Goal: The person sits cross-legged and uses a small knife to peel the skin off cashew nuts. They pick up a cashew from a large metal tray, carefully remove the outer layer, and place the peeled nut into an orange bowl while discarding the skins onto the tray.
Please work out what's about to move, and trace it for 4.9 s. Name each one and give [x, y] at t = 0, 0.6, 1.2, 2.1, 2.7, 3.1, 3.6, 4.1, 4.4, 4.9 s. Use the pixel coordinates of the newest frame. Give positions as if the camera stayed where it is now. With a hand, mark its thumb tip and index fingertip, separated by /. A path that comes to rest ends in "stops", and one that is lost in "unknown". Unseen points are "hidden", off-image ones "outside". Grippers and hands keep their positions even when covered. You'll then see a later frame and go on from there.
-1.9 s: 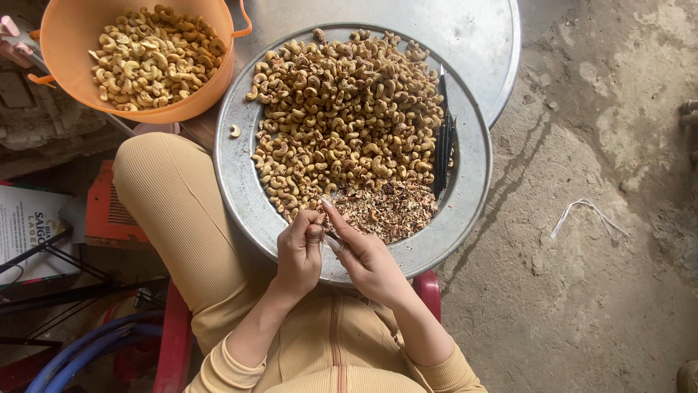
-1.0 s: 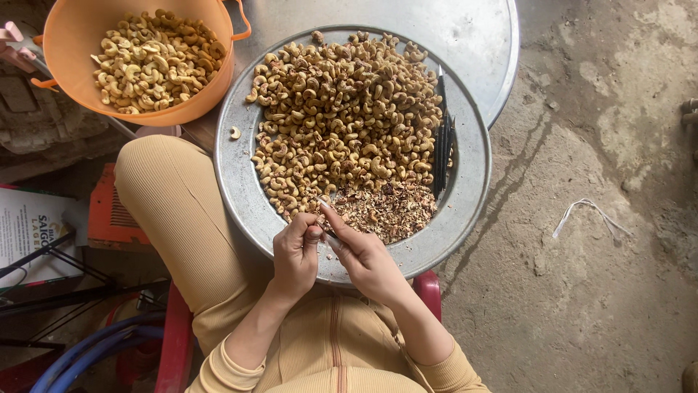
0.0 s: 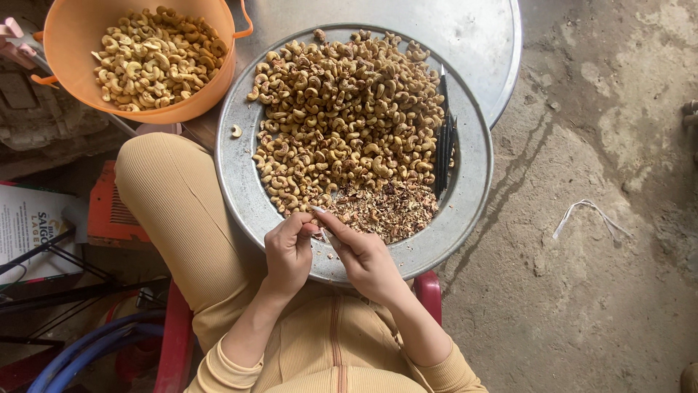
small peeling knife: [326, 233] [329, 232] [331, 232] [333, 231] [332, 229] [332, 228] [339, 226] [333, 232] [332, 232] [342, 228]
left hand: [313, 220]/[315, 233] [317, 221]/[318, 229] [316, 222]/[317, 228] [320, 222]/[326, 228] [323, 223]/[327, 226] [324, 222]/[330, 224] [321, 224]/[326, 224] [319, 223]/[313, 221] [317, 224]/[313, 223] [317, 220]/[315, 217]
right hand: [334, 239]/[316, 208] [340, 240]/[324, 211] [336, 241]/[322, 211] [339, 243]/[330, 208] [339, 242]/[327, 210] [343, 236]/[330, 208] [342, 233]/[328, 203] [341, 245]/[326, 212] [342, 241]/[327, 212] [345, 238]/[332, 210]

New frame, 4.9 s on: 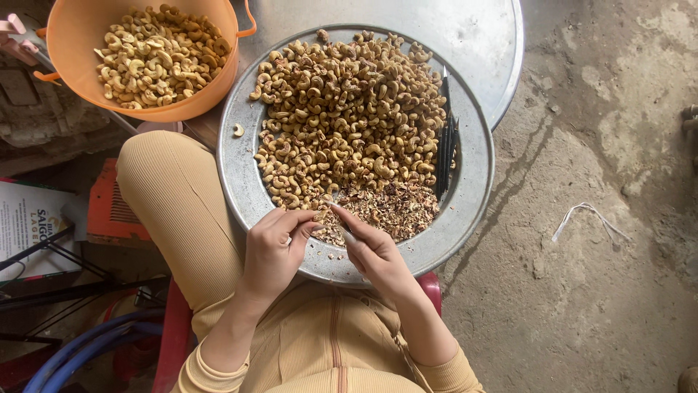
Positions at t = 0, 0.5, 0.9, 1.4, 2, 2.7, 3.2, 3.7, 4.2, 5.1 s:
small peeling knife: [344, 227] [331, 232] [336, 230] [343, 229] [345, 220] [330, 235] [334, 230] [349, 225] [335, 229] [332, 224]
left hand: [318, 219]/[317, 216] [319, 224]/[314, 225] [315, 225]/[315, 224] [318, 226]/[317, 224] [309, 208]/[323, 212] [308, 214]/[323, 233] [313, 211]/[316, 200] [300, 204]/[308, 198] [314, 208]/[326, 204] [316, 215]/[325, 206]

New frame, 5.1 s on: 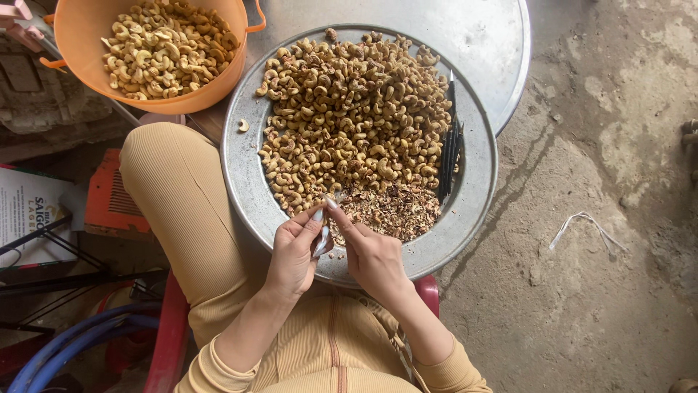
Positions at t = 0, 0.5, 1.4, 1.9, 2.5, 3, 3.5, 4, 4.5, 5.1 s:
left hand: [321, 214]/[330, 206] [322, 213]/[328, 186] [321, 218]/[331, 192] [319, 215]/[316, 186] [320, 219]/[322, 190] [310, 223]/[300, 188] [306, 223]/[290, 189] [308, 222]/[291, 190] [317, 218]/[317, 188] [331, 232]/[338, 221]
right hand: [352, 232]/[331, 202] [339, 242]/[325, 208] [339, 240]/[323, 209] [341, 242]/[325, 212] [341, 239]/[325, 213] [342, 246]/[324, 216] [340, 243]/[322, 215] [336, 237]/[325, 210] [336, 244]/[323, 210] [351, 241]/[328, 216]

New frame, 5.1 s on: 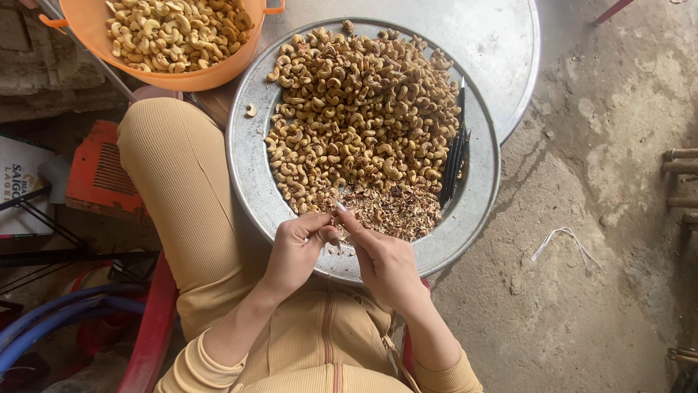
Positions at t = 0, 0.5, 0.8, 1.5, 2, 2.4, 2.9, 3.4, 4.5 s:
small peeling knife: [344, 225] [342, 221] [350, 220] [352, 221] [387, 212] [385, 217] [363, 227] [360, 230] [355, 224]
cashew nut: hidden hidden hidden hidden hidden [348, 203] [346, 215] stops
left hand: [338, 228]/[346, 218] [337, 221]/[342, 209] [337, 219]/[348, 221] [336, 213]/[338, 218] [346, 209]/[346, 203] [343, 205]/[346, 197] [347, 220]/[349, 200] [348, 221]/[353, 208] [343, 225]/[350, 212]
right hand: [360, 239]/[340, 211] [355, 236]/[338, 203] [353, 234]/[341, 208] [354, 239]/[342, 206] [383, 223]/[377, 192] [384, 230]/[379, 201] [362, 240]/[359, 201] [362, 242]/[356, 200] [371, 238]/[353, 208]

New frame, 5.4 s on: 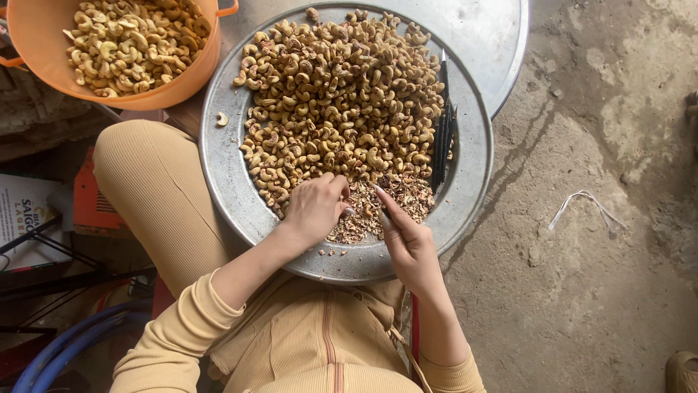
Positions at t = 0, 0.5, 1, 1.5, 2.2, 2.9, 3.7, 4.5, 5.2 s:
small peeling knife: [384, 210] [351, 224] [337, 235] [332, 222] [332, 230] [328, 223] [331, 239] [324, 223] [324, 234]
cashew nut: [345, 201] [333, 207] [327, 220] [325, 220] stops
left hand: [347, 205]/[344, 199] [331, 206]/[346, 201] [331, 223]/[341, 214] [327, 220]/[336, 214] [322, 219]/[332, 213] [321, 219]/[331, 215] [321, 223]/[330, 219] [322, 222]/[331, 222] [322, 225]/[326, 209]
right hand: [387, 226]/[381, 197] [356, 242]/[348, 208] [342, 244]/[328, 207] [351, 238]/[328, 210] [335, 240]/[320, 205] [345, 237]/[323, 211] [340, 251]/[324, 217] [343, 234]/[319, 206] [330, 246]/[317, 208]

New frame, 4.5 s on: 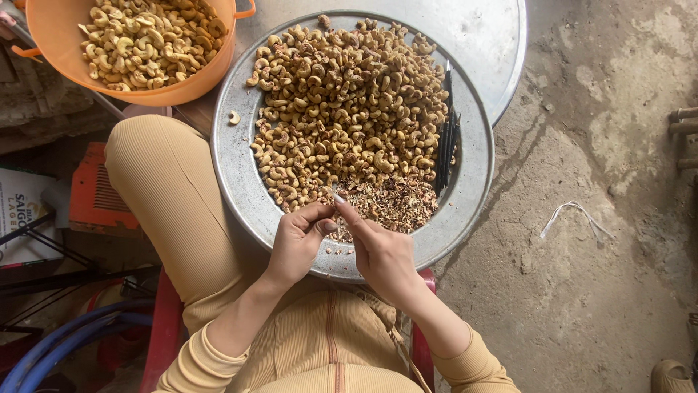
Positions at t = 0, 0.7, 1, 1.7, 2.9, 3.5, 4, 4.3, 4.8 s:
cashew nut: [333, 217] [332, 216] [330, 216] [325, 213] [325, 214] [324, 212] [323, 216] [318, 212] [323, 210]
left hand: [337, 217]/[346, 217] [334, 221]/[338, 206] [333, 224]/[334, 206] [325, 217]/[334, 204] [321, 218]/[332, 210] [319, 214]/[335, 223] [319, 218]/[331, 221] [315, 212]/[326, 216] [320, 212]/[334, 216]
right hand: [359, 229]/[338, 201] [347, 239]/[337, 202] [342, 242]/[330, 201] [344, 234]/[328, 201] [336, 233]/[325, 197] [345, 236]/[332, 200] [348, 234]/[331, 203] stops

